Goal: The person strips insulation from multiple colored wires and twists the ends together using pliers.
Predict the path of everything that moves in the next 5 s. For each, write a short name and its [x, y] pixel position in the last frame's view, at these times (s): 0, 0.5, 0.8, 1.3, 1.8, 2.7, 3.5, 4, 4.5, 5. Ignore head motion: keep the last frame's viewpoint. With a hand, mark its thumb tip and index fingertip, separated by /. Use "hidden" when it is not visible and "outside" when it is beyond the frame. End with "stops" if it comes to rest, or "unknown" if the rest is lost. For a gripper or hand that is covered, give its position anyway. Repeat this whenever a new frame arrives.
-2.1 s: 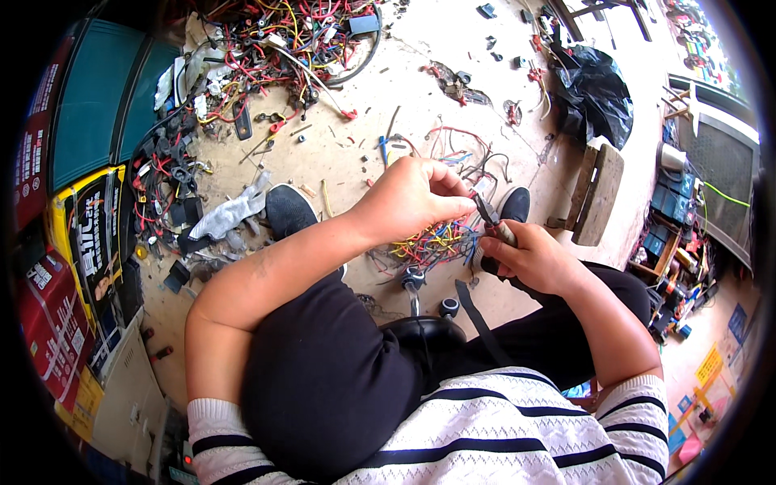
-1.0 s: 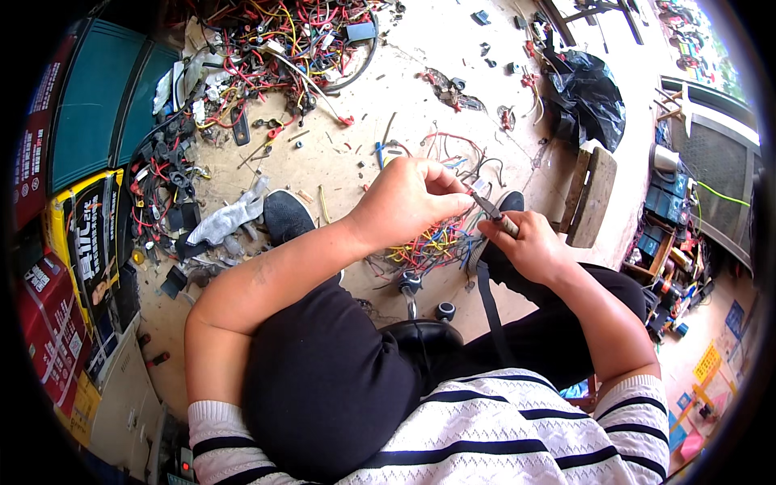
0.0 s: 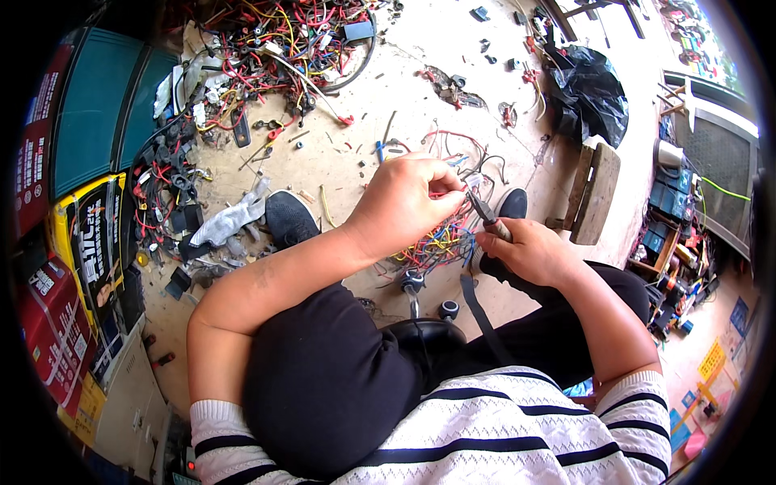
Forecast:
pliers: [491, 222] [489, 222] [490, 221] [494, 217] [530, 170] [567, 163] [540, 181] [520, 196] [516, 197] [524, 179]
short thin wire piece: [464, 188] [463, 192] [465, 191] [468, 185] [499, 149] hidden hidden hidden hidden hidden
left hand: [458, 199]/[454, 190] [456, 199]/[455, 194] [458, 198]/[455, 193] [462, 194]/[460, 190] [492, 154]/[491, 150] [292, 125]/[286, 121] [240, 136]/[244, 138] [279, 124]/[282, 125] [255, 117]/[245, 113] [319, 137]/[320, 138]
right hand: [479, 236]/[495, 245] [478, 237]/[499, 250] [478, 236]/[501, 255] [483, 230]/[499, 241] [516, 176]/[524, 193] [586, 139]/[556, 157] [554, 152]/[530, 180] [536, 165]/[513, 195] [525, 174]/[506, 205] [513, 186]/[497, 217]

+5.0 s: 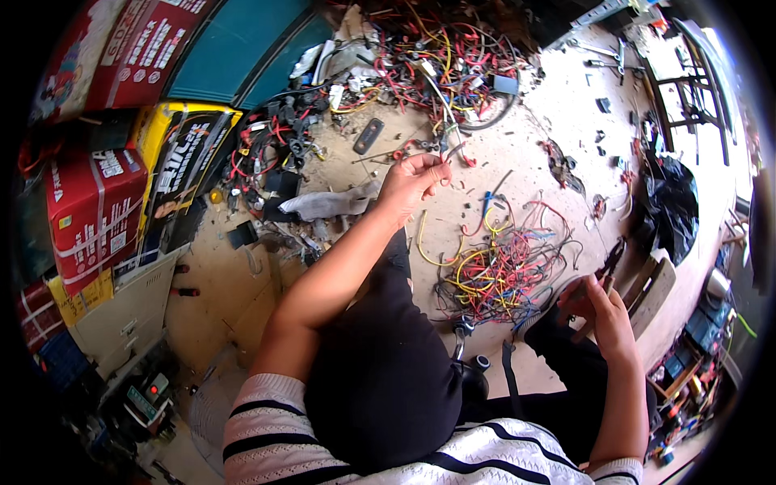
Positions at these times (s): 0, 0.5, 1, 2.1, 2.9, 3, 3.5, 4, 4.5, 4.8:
pliers: [604, 272] [597, 275] [568, 287] [638, 296] [568, 291] [572, 287] [572, 289] [564, 300] [564, 306] [542, 318]
short red wire with black sleeve: [451, 154] [537, 263] [534, 286] [484, 224] [532, 271] [538, 278] [541, 287] [547, 299] [523, 298] [524, 302]
left hand: [448, 168]/[447, 169] [515, 271]/[517, 272] [529, 289]/[521, 303] [476, 228]/[475, 237] [521, 274]/[516, 285] [524, 281]/[518, 291] [528, 292]/[523, 296] [533, 306]/[537, 298] [516, 299]/[505, 297] [515, 311]/[513, 304]
right hand: [594, 275]/[570, 296] [577, 277]/[571, 272] [550, 298]/[553, 306] [650, 263]/[636, 262] [555, 300]/[556, 299] [554, 297]/[553, 293] [551, 300]/[548, 297] [555, 310]/[553, 304] [550, 317]/[553, 316] [528, 327]/[527, 324]

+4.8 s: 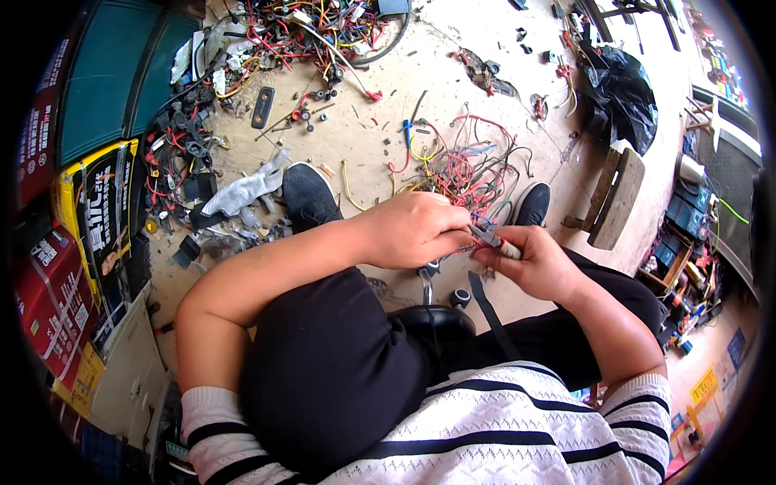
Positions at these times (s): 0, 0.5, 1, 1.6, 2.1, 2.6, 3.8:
pliers: [498, 244] [490, 257] [491, 277] [476, 284] [526, 215] [523, 208] [595, 185]
short red wire with black sleeve: [470, 230] [454, 240] [456, 264] hidden hidden hidden hidden
thin yellow wire: [427, 143] [427, 143] [427, 143] [432, 147] [442, 155] [490, 202] hidden
left hand: [462, 244]/[458, 237] [416, 226]/[427, 221] [314, 141]/[312, 136] [428, 149]/[429, 143] [424, 153]/[427, 152] [464, 205]/[467, 198] [331, 115]/[331, 108]
right hand: [484, 258]/[483, 254] [486, 270]/[494, 262] [491, 283]/[498, 275] [483, 288]/[480, 271] [508, 223]/[513, 230] [498, 219]/[492, 227] [582, 179]/[602, 196]

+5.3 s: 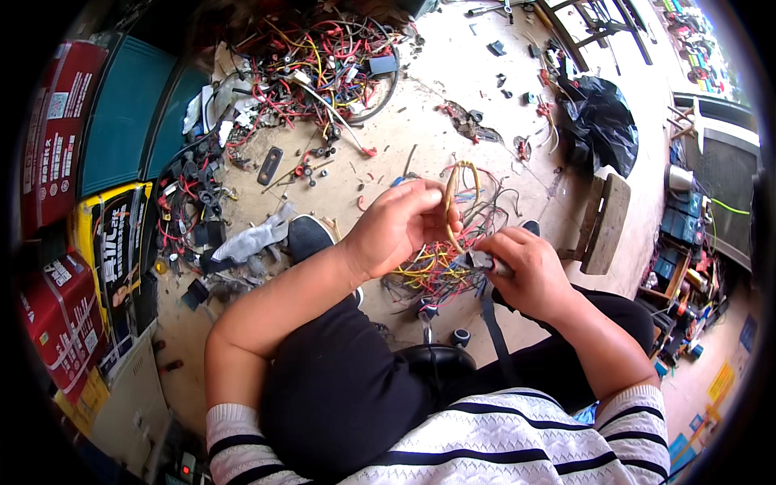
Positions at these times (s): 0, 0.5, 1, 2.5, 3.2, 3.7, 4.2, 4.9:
pliers: [487, 262] [501, 259] [457, 320] [474, 285] [483, 255] [478, 263] [479, 261] [477, 267]
looped yellow wire: [456, 182] [442, 209] [289, 165] hidden hidden hidden hidden hidden
wire bunch with ring terminals: hidden hidden hidden [348, 156] [443, 220] [451, 233] [448, 237] [449, 241]
left hand: [431, 184]/[454, 198] [424, 189]/[453, 208] [257, 144]/[269, 142] [339, 160]/[344, 159] [440, 218]/[448, 212] [444, 237]/[452, 230] [441, 243]/[450, 231] [452, 251]/[463, 232]
right hand: [493, 275]/[481, 249] [480, 275]/[483, 281] [465, 327]/[464, 313] [468, 295]/[468, 277] [470, 261]/[464, 273] [468, 278]/[468, 289] [469, 275]/[472, 291] [462, 273]/[479, 302]

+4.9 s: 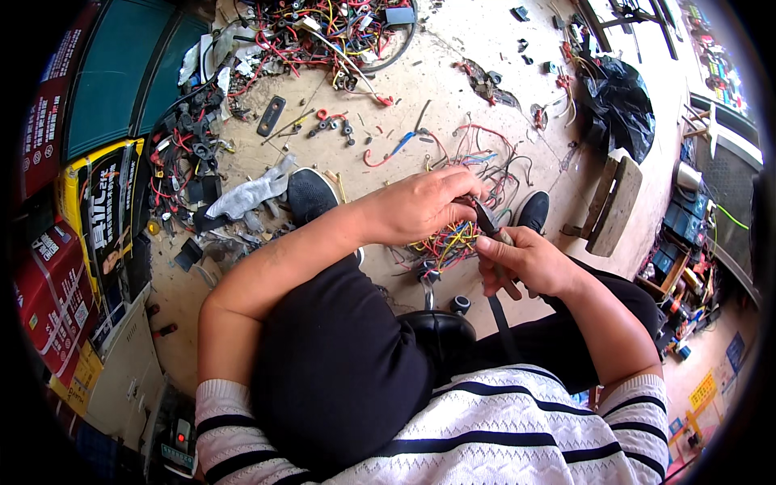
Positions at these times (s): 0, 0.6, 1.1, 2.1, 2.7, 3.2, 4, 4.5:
pliers: [493, 234] [495, 234] [492, 226] [510, 203] [523, 199] [534, 214] [498, 238] [498, 239]
wire bunch with ring terminals: [467, 202] [471, 206] [467, 209] [469, 226] [486, 219] [491, 230] [471, 204] [469, 209]
left hand: [469, 213]/[483, 194] [459, 212]/[468, 202] [466, 218]/[451, 220] [471, 221]/[479, 226] [476, 216]/[470, 233] [478, 230]/[472, 245] [470, 217]/[463, 215] [465, 222]/[460, 216]
right hand: [478, 239]/[493, 271] [471, 245]/[498, 266] [486, 232]/[505, 239] [480, 221]/[480, 208] [508, 219]/[506, 225] [511, 239]/[506, 242] [502, 264]/[480, 271] [498, 260]/[484, 270]

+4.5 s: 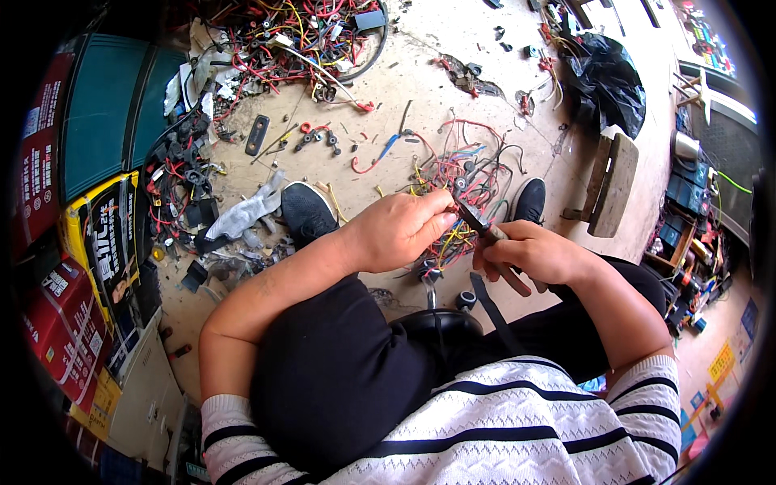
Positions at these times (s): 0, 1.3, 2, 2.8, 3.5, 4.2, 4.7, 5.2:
pliers: [487, 234] [487, 235] [489, 233] [488, 231] [496, 204] [491, 186] [508, 185] [486, 204]
wire bunch with ring terminals: [453, 207] [457, 206] [456, 207] [455, 210] [458, 227] [455, 204] [470, 197] [447, 178]
left hand: [450, 221]/[446, 216] [440, 220]/[437, 212] [441, 224]/[439, 212] [452, 222]/[448, 208] [464, 209]/[469, 227] [457, 175]/[487, 172] [464, 204]/[467, 200] [440, 178]/[443, 178]
right hand: [489, 256]/[478, 266] [492, 261]/[486, 261] [494, 254]/[486, 260] [472, 245]/[497, 271] [463, 229]/[466, 217] [461, 205]/[456, 188] [482, 187]/[474, 193] [480, 223]/[474, 217]

